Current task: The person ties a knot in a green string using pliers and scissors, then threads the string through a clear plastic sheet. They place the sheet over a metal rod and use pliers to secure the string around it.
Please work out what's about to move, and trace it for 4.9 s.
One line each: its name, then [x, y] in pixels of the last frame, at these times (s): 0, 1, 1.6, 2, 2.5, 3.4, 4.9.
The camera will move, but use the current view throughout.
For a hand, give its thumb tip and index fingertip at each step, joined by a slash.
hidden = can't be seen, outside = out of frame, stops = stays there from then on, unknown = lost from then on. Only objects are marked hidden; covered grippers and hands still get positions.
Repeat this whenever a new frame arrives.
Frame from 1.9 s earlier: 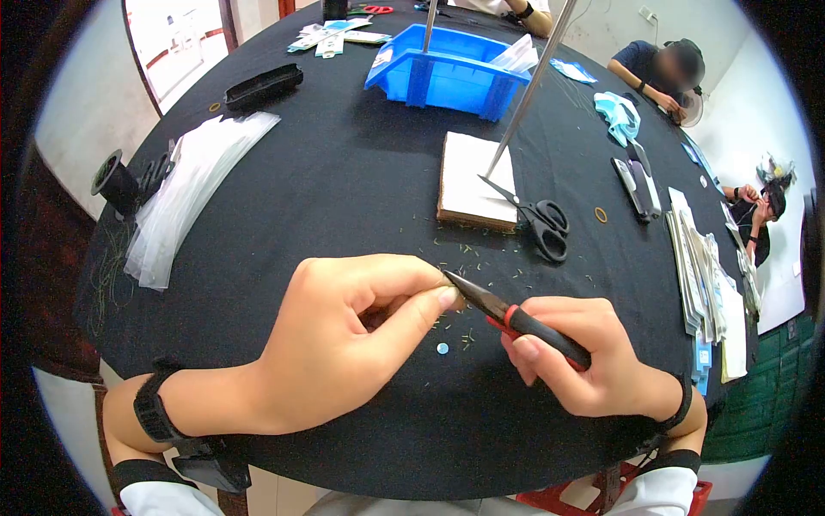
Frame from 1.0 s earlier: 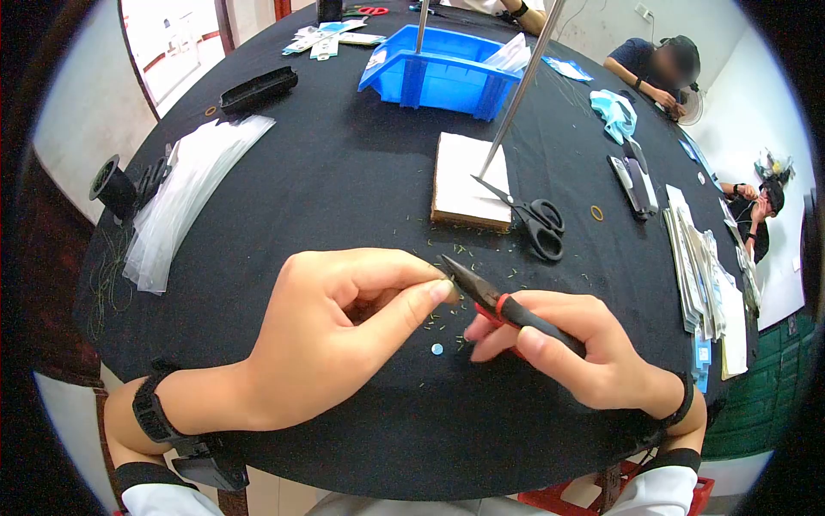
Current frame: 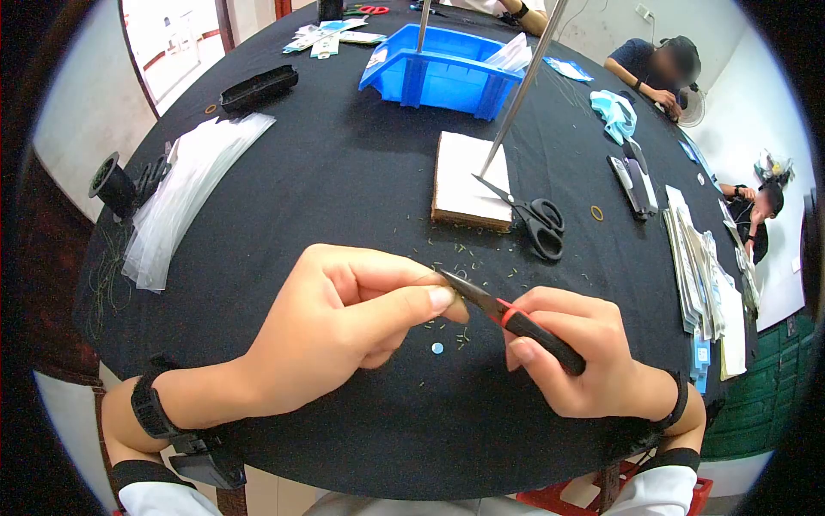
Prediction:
red and black needle-nose pliers: [505, 313] [509, 298] [512, 302] [514, 301] [514, 286] [517, 275] [511, 299]
thin green string with hook: [456, 292] [449, 257] [449, 259] [450, 259] [450, 266] [444, 268] [446, 272]
left hand: [443, 289]/[451, 313] [431, 263]/[447, 280] [429, 262]/[447, 271] [430, 264]/[449, 272] [432, 278]/[444, 280] [433, 268]/[438, 288] [431, 275]/[439, 290]
right hand: [505, 358]/[506, 336] [517, 336]/[493, 332] [514, 335]/[502, 338] [504, 344]/[504, 318] [509, 336]/[519, 305] [509, 336]/[521, 291] [509, 344]/[501, 332]

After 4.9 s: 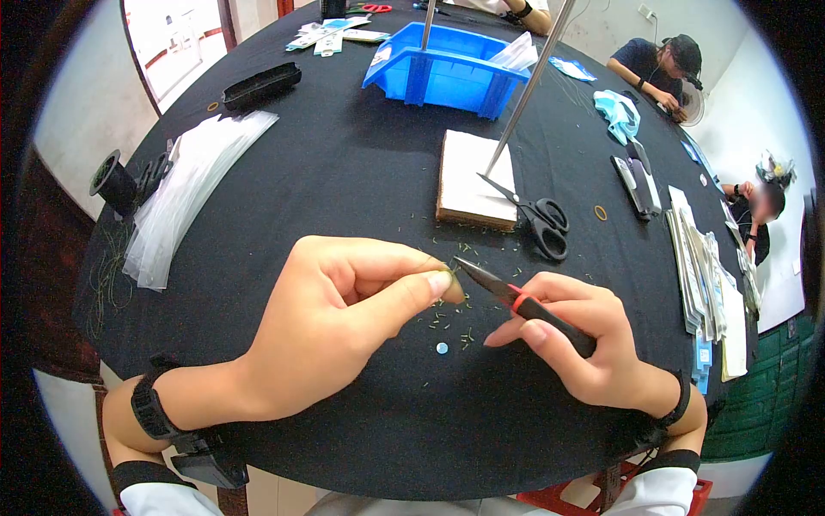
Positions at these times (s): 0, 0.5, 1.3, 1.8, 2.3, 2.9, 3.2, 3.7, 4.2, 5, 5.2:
red and black needle-nose pliers: [517, 299] [522, 278] [525, 298] [514, 299] [504, 300] [516, 292] [523, 269] [509, 273] stops
thin green string with hook: [452, 272] [451, 266] [460, 275] [452, 277] [447, 281] [446, 267] [470, 301] [491, 351] stops
left hand: [438, 276]/[445, 290] [439, 269]/[452, 293] [450, 280]/[453, 299] [432, 295]/[442, 292] [430, 298]/[438, 299] [430, 279]/[432, 288] [446, 308]/[450, 315] [467, 363]/[476, 354] [474, 361]/[485, 347] [473, 353]/[476, 348] [476, 358]/[477, 352]
right hand: [514, 344]/[506, 333] [507, 334]/[511, 297] [511, 336]/[516, 313] [511, 336]/[513, 315] [505, 338]/[506, 327] [516, 328]/[518, 335] [519, 305]/[537, 292] [505, 359]/[515, 351] [505, 363]/[520, 355] [500, 368]/[502, 357] [506, 355]/[505, 353]

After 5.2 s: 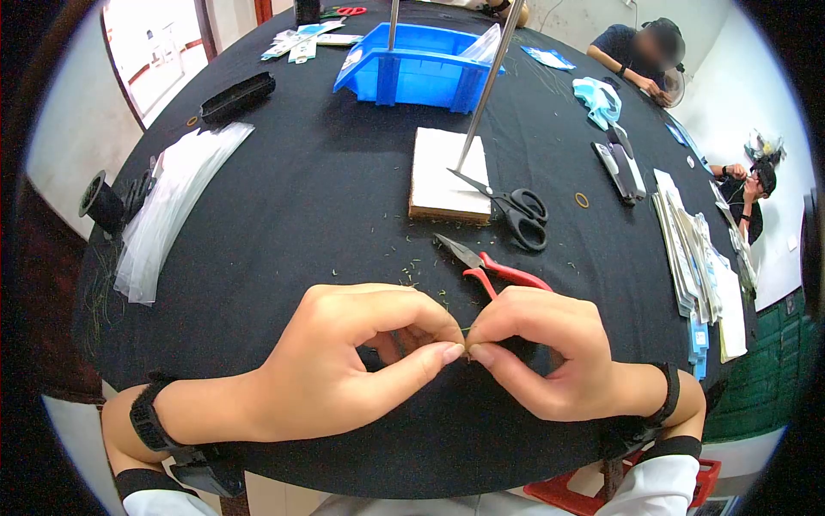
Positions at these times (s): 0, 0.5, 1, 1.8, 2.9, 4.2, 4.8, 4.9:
black scissors: [507, 205] [507, 205] [507, 205] [507, 205] [496, 280] [472, 290] stops
thin green string with hook: [467, 346] [452, 310] [449, 271] [430, 243] [427, 254] [411, 241] [403, 238] [402, 238]
left hand: [447, 354]/[450, 348] [431, 313]/[431, 314] [421, 271]/[429, 273] [387, 247]/[403, 252] [406, 249]/[412, 246] [381, 239]/[394, 242] stops
right hand: [481, 349]/[478, 347] [534, 247]/[540, 213] [435, 394]/[392, 298] [422, 387]/[402, 374] [509, 342]/[490, 306] [485, 352]/[475, 319] [480, 344]/[477, 313] [481, 345]/[479, 314]

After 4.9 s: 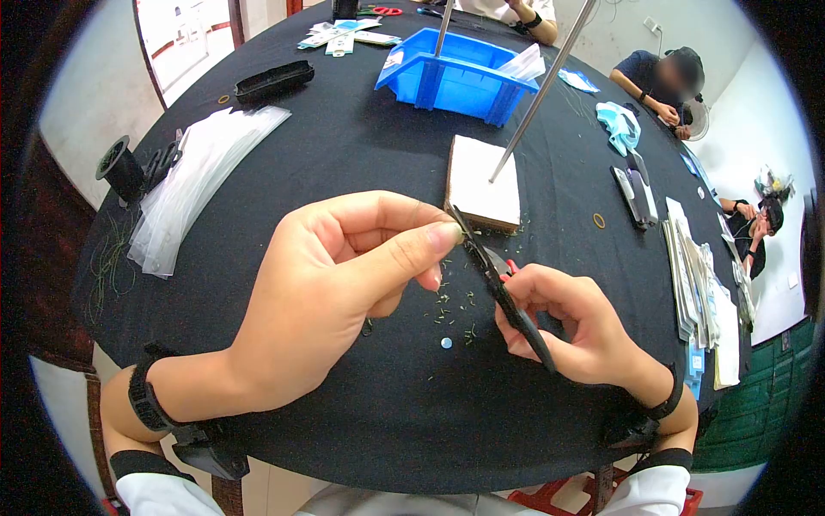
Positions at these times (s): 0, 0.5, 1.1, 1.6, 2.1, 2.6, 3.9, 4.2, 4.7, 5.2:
black scissors: [503, 292] [503, 292] [525, 217] [531, 221] stops
thin green string with hook: [463, 235] [463, 239] [472, 240] [471, 213] [400, 147] [393, 165] [481, 297] [487, 294] [485, 287] [489, 287]
left hand: [443, 231]/[447, 238] [447, 233]/[449, 243] [459, 239]/[460, 236] [428, 189]/[447, 202] [334, 111]/[349, 129] [335, 234]/[340, 217] [473, 296]/[473, 288] [480, 295]/[482, 286] [484, 289]/[481, 282] [481, 287]/[482, 283]
right hand: [508, 344]/[507, 315] [508, 342]/[511, 318] [552, 233]/[560, 215] [503, 231]/[495, 237] [546, 198]/[548, 208] [535, 207]/[537, 215] [494, 305]/[488, 305] [494, 305]/[501, 294] [495, 297]/[494, 285] [501, 299]/[502, 278]

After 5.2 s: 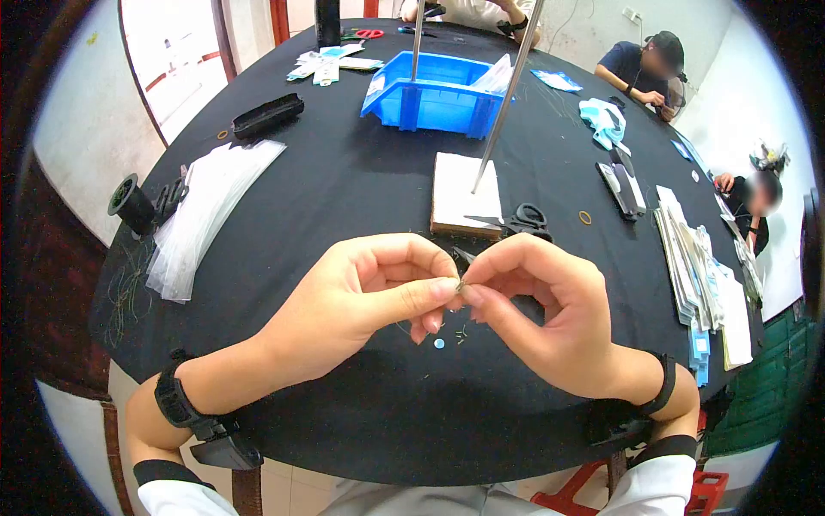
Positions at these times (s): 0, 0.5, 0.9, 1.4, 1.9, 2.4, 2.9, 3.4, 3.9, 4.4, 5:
thin green string with hook: [460, 288] [458, 285] [463, 281] [460, 285] [455, 303] [458, 299] [460, 302] [461, 303] [464, 300] [469, 316] [473, 303]
left hand: [451, 288]/[455, 285] [448, 288]/[455, 287] [455, 287]/[464, 285] [451, 283]/[455, 283] [451, 282]/[446, 274] [444, 288]/[443, 274] [438, 294]/[446, 287] [437, 295]/[446, 284] [438, 295]/[444, 280] [460, 316]/[463, 326] [461, 299]/[476, 307]
right hand: [473, 298]/[471, 279] [476, 291]/[469, 274] [479, 286]/[476, 270] [472, 282]/[462, 276] [470, 305]/[455, 311] [472, 300]/[460, 311] [477, 295]/[462, 307] [477, 294]/[465, 313] [483, 291]/[468, 313] [487, 308]/[477, 292] [488, 294]/[475, 284]

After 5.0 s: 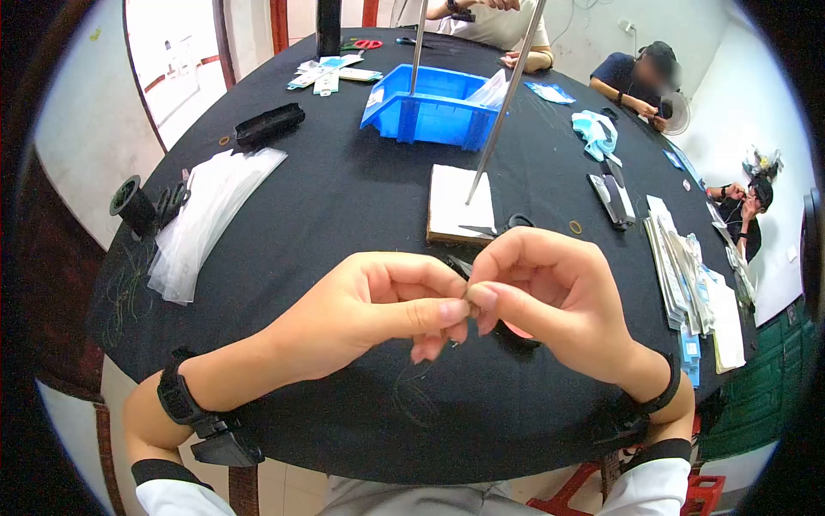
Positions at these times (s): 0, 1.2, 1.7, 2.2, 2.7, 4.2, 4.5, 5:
thin green string with hook: [468, 304] [487, 243] [487, 243] [468, 246] [480, 202] hidden hidden hidden
clear plastic sheet: hidden hidden hidden hidden hidden [489, 82] [520, 75] [522, 86]
left hand: [457, 301]/[470, 309] [477, 252]/[487, 267] [473, 253]/[485, 266] [454, 253]/[467, 268] [456, 231]/[466, 247] [481, 75]/[478, 79] [514, 64]/[509, 70] [482, 136]/[482, 127]
right hand: [482, 296]/[470, 287] outside outside [552, 53]/[540, 51] [522, 141]/[509, 160] [491, 153]/[469, 164] [493, 161]/[481, 148] [504, 149]/[481, 130]

